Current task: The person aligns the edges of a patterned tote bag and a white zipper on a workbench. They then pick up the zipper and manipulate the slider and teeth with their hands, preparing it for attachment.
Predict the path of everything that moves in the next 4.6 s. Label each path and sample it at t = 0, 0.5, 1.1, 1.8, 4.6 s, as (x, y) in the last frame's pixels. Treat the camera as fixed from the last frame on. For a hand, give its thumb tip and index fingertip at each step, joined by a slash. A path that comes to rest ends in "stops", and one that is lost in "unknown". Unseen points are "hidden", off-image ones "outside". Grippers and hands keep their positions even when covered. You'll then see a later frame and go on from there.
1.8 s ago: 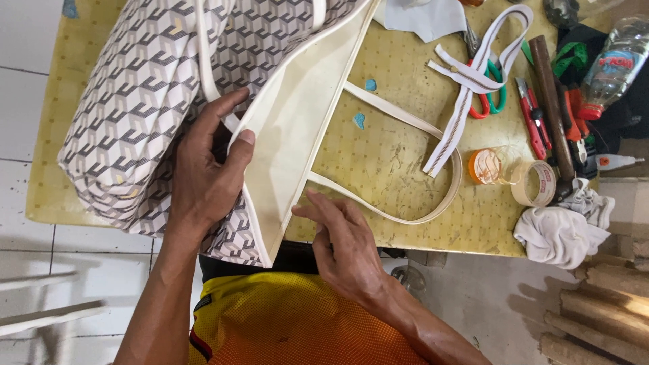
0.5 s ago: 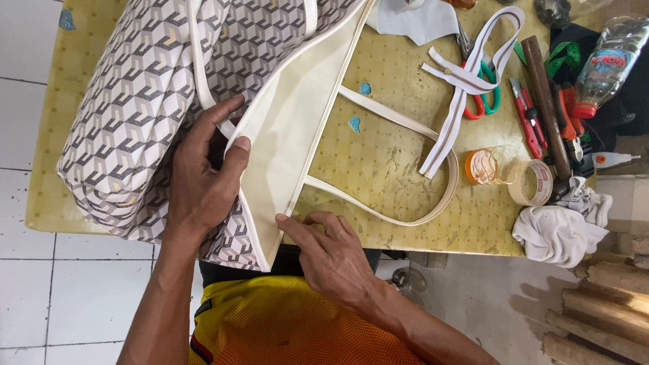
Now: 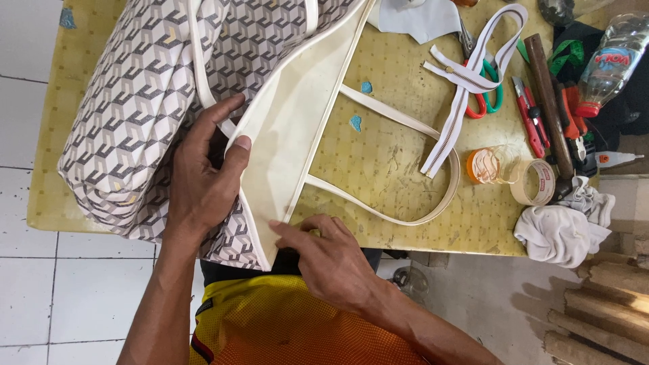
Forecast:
patterned tote bag: (203, 106) (209, 100) (209, 109) (220, 82) (20, 38)
left hand: (240, 140)/(240, 98) (242, 142)/(240, 96) (238, 148)/(238, 104) (242, 136)/(240, 96) outside
right hand: (309, 254)/(275, 224) (322, 214)/(293, 183) (313, 242)/(277, 224) (365, 143)/(361, 98) (416, 99)/(467, 36)

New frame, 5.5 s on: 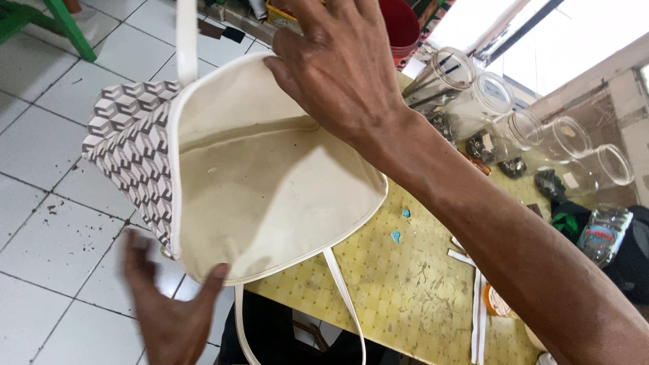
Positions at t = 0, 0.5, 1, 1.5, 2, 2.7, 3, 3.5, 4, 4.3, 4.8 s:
patterned tote bag: (233, 167) (210, 135) (221, 138) (297, 179) (286, 175) (293, 170) (305, 168) (296, 175) (326, 176) (324, 180) (295, 178)
left hand: (220, 265)/(133, 229) (136, 186)/(120, 170) (296, 22)/(297, 6) (374, 125)/(372, 128) (368, 147)/(370, 158) (362, 161)/(366, 162) (382, 145)/(378, 145) (384, 152)/(382, 153) (385, 154)/(393, 149) (384, 155)/(392, 144) (378, 150)/(387, 148)
right hand: (266, 58)/(295, 51) (276, 29)/(298, 33) (362, 168)/(370, 174) (405, 266)/(418, 261) (529, 325)/(558, 309) (507, 324)/(536, 301) (507, 322)/(536, 300) (509, 313)/(537, 290) (501, 313)/(528, 285) (487, 308)/(510, 275) (499, 312)/(539, 284)

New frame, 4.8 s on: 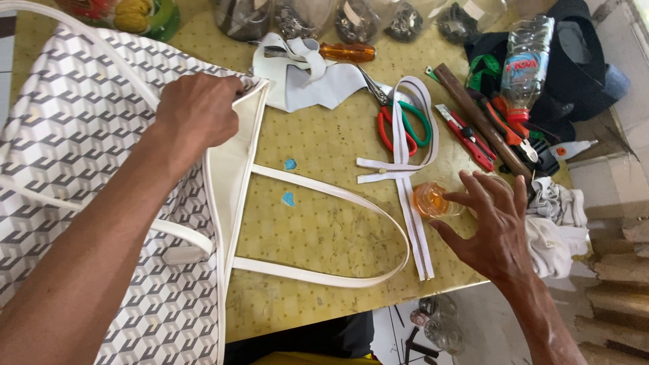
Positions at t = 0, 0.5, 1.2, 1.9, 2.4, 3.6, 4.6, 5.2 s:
left hand: (214, 108)/(232, 95) (214, 108)/(230, 99) (216, 114)/(229, 104) stops
right hand: (432, 224)/(460, 177) (439, 237)/(460, 196) (431, 242)/(441, 168) (292, 113)/(284, 65) (287, 113)/(282, 56) (280, 135)/(258, 81) (283, 120)/(268, 65) (275, 166)/(244, 121)

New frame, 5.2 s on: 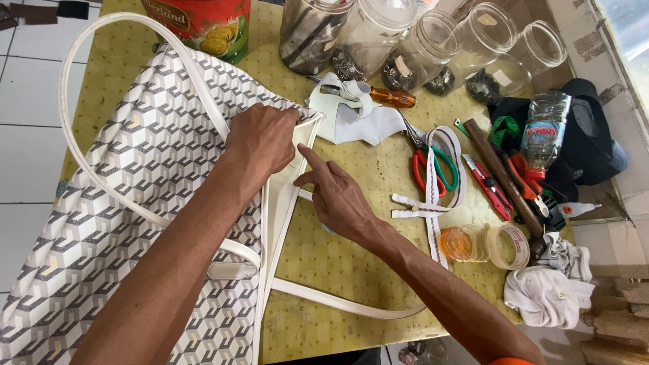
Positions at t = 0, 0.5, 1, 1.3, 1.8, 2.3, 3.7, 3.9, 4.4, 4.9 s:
patterned tote bag: (162, 218) (162, 215) (163, 224) (166, 216) (161, 213) (159, 218) (163, 232) (160, 236) (160, 236) (158, 230)
left hand: (280, 137)/(284, 133) (279, 135)/(285, 131) (280, 137)/(285, 135) (277, 137)/(285, 133) (278, 135)/(285, 133) (278, 136)/(282, 130) (230, 289)/(207, 278) (225, 290)/(206, 266) (222, 292)/(209, 260) (222, 291)/(207, 260)
right hand: (320, 192)/(303, 148) (319, 195)/(301, 152) (311, 218)/(288, 194) (319, 198)/(304, 159) (325, 167)/(318, 118) (296, 239)/(296, 221) (334, 222)/(332, 205) (340, 234)/(319, 233) (315, 238)/(298, 247) (314, 257)/(294, 269)

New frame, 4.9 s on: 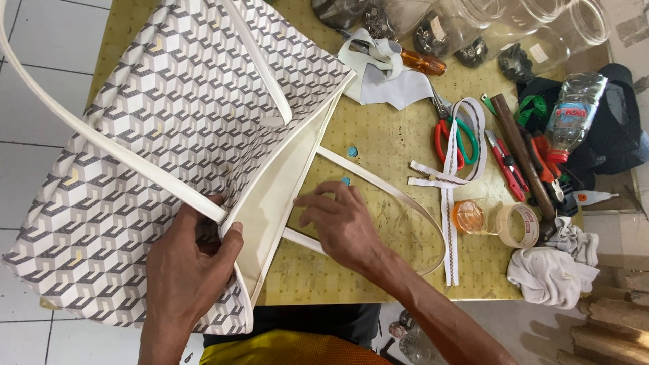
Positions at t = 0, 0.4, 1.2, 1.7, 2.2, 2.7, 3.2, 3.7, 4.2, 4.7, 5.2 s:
patterned tote bag: (177, 162) (179, 161) (181, 160) (202, 166) (255, 149) (249, 152) (206, 173) (203, 177) stops
left hand: (236, 229)/(223, 199) (236, 229)/(222, 200) (236, 228)/(223, 199) (262, 230)/(249, 207) (234, 228)/(232, 203) (239, 226)/(234, 202) (251, 226)/(248, 204) stops
right hand: (327, 211)/(307, 220) (349, 160)/(325, 158) (309, 211)/(311, 221) (478, 236)/(469, 228) (461, 243)/(496, 204) (456, 235)/(484, 194) (479, 244)/(515, 211) (485, 265)/(519, 231) (344, 217)/(324, 187) (325, 230)/(302, 200) (323, 228)/(301, 198)

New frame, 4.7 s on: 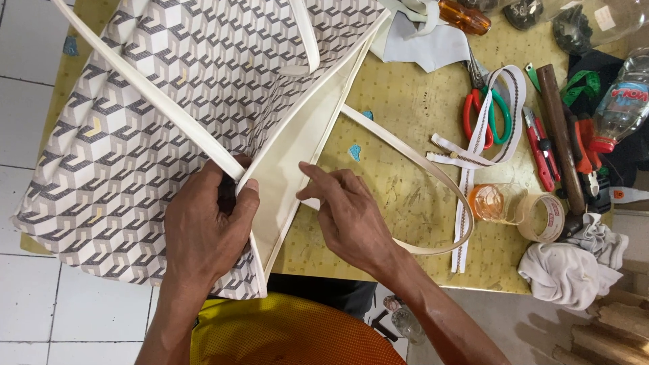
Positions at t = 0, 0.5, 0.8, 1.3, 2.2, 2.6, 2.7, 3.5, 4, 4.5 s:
patterned tote bag: (193, 132) (195, 128) (195, 130) (192, 128) (194, 126) (190, 132) (190, 131) (221, 131) (231, 132) (212, 135)
left hand: (251, 186)/(249, 163) (250, 186)/(247, 162) (250, 186)/(248, 161) (248, 186)/(247, 162) (248, 185)/(242, 164) (235, 180)/(235, 161) (233, 179)/(235, 161) (220, 181)/(222, 161) (214, 180)/(219, 162) (221, 182)/(225, 164)
right hand: (330, 200)/(308, 165) (328, 198)/(307, 162) (335, 189)/(317, 156) (335, 198)/(307, 168) (330, 199)/(299, 175) (306, 239)/(277, 228) (298, 246)/(271, 237) (507, 233)/(559, 204) (472, 225)/(516, 178) (490, 229)/(516, 209)

